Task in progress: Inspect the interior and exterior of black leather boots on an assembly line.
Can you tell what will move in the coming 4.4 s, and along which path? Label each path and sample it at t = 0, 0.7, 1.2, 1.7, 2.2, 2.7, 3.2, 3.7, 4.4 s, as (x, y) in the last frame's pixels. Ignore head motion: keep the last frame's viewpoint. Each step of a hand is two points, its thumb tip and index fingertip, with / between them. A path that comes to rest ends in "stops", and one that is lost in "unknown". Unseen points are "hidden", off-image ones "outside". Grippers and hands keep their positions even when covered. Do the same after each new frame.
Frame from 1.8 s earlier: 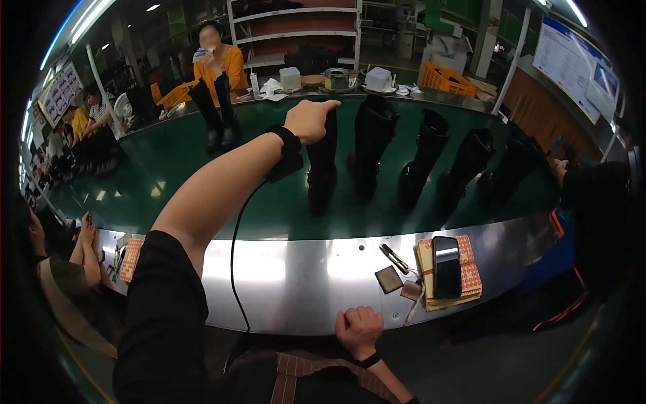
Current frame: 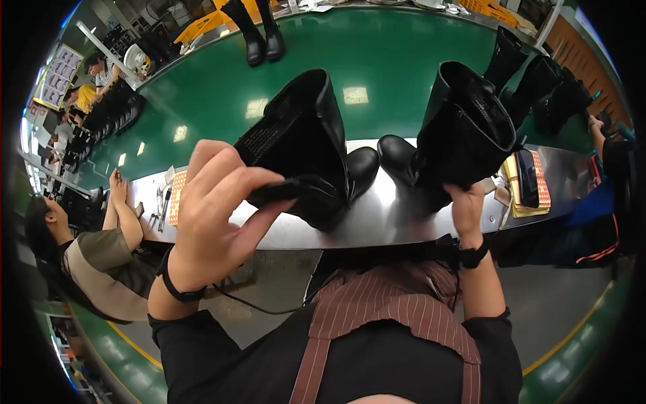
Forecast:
tall black quilted leather boot: (313, 157) (353, 208) (305, 167) (318, 155) (318, 155) (317, 152) (314, 152) (325, 124) (318, 160)
left hand: (271, 201)/(282, 163) (286, 323)/(315, 291) (317, 240)/(292, 182) (226, 199)/(229, 176) (306, 235)/(290, 214) (335, 215)/(327, 196) (335, 216)/(325, 190) (319, 171)/(319, 121) (340, 217)/(333, 192)
right hand: (443, 184)/(443, 169) (371, 204)/(378, 163) (368, 196)/(367, 172) (353, 220)/(351, 212) (347, 215)/(348, 211) (345, 204)/(348, 221) (340, 175)/(343, 203) (335, 192)/(335, 212) (343, 197)/(346, 216)

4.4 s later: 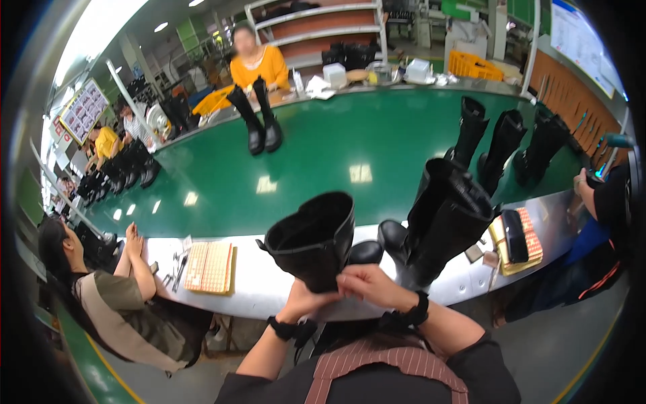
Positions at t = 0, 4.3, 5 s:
tall black quilted leather boot: (318, 247) (277, 238) (277, 238)
right hand: (339, 278)/(342, 294) (414, 301)/(415, 300) (426, 292)/(428, 291)

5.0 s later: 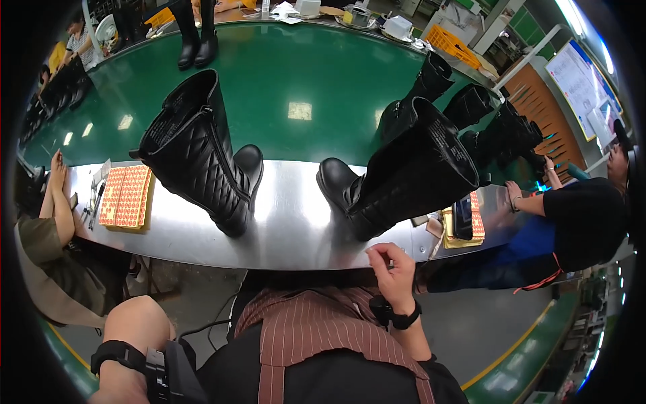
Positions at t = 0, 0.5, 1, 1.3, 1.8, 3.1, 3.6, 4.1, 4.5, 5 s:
tall black quilted leather boot: (404, 177) (405, 179) (408, 184) (410, 197) (400, 183) (411, 199) (410, 197) (363, 219) (414, 191) (258, 235)
right hand: (372, 250)/(373, 250) (378, 228)/(394, 204) (359, 239)/(371, 215) (369, 238)/(376, 216) (357, 235)/(366, 215) (350, 240)/(359, 224) (351, 249)/(355, 238) (354, 239)/(361, 220) (349, 236)/(357, 221) (344, 249)/(356, 209)

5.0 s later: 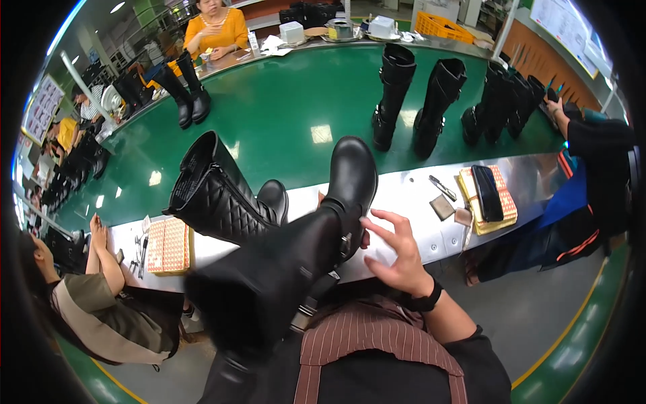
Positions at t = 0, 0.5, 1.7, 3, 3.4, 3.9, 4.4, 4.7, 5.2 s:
tall black quilted leather boot: (227, 197) (227, 197) (227, 197) (239, 216) (314, 234) (328, 244) (351, 189) (285, 152) (284, 156)
tall black quilted leather boot: (288, 258) (285, 252) (340, 142) (404, 205) (390, 230) (395, 248) (441, 201) (367, 151) (363, 145)
left hand: (326, 201)/(364, 212) (353, 223)/(376, 242) (319, 193)/(367, 202) (289, 237)/(291, 221) (328, 231)/(305, 191) (323, 244)/(313, 198) (302, 216)/(331, 210) (278, 212)/(311, 201) (276, 218)/(300, 206)
right hand: (369, 256)/(369, 217) (387, 209)/(389, 181) (388, 233)/(395, 196) (363, 239)/(352, 225) (364, 237)/(374, 200) (402, 203)/(378, 200) (407, 203)/(379, 201) (403, 213)/(374, 205) (398, 216)/(378, 204)

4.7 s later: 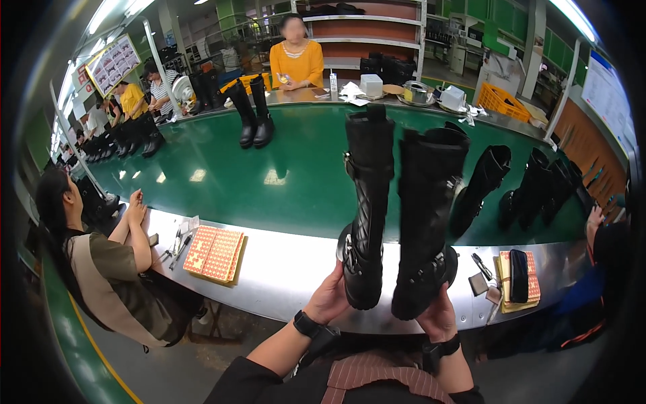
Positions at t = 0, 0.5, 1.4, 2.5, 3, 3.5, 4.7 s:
tall black quilted leather boot: (366, 212) (364, 215) (383, 225) (452, 319) (455, 327) (460, 306) (435, 240)
tall black quilted leather boot: (426, 222) (426, 220) (428, 225) (437, 282) (436, 297) (442, 278) (388, 223)
left hand: (337, 259)/(367, 256) (333, 263)/(355, 258) (345, 268)/(378, 266) (363, 250)/(382, 251) (389, 287)/(398, 260) (387, 293)/(389, 259) (392, 295)/(406, 263)
right hand: (444, 283)/(420, 271) (440, 285)/(423, 271) (441, 291)/(415, 272) (444, 301)/(444, 264) (468, 301)/(461, 273) (446, 306)/(461, 283) (399, 308)/(417, 275)

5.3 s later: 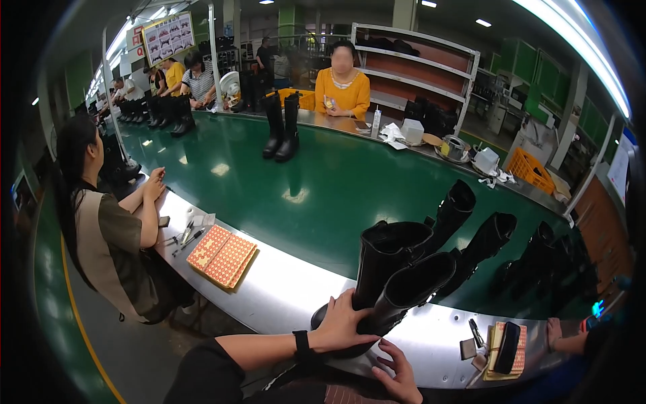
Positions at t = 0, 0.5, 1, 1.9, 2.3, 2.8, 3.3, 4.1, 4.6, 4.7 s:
tall black quilted leather boot: (396, 305) (349, 235) (378, 152) (374, 162) (377, 149) stops
tall black quilted leather boot: (378, 263) (321, 171) (363, 135) (354, 152) (357, 141) (353, 146) stops
left hand: (375, 339)/(371, 309) (355, 274)/(333, 242) (378, 178)/(365, 170) (360, 208)/(348, 194) (366, 190)/(353, 179) (345, 282)/(340, 273) (308, 302)/(309, 304) (287, 312)/(288, 294) unknown
right hand: (374, 370)/(383, 346) (402, 370)/(409, 361) (405, 372)/(410, 364) (399, 381)/(405, 373) (398, 390)/(402, 384) (406, 365)/(410, 360) stops

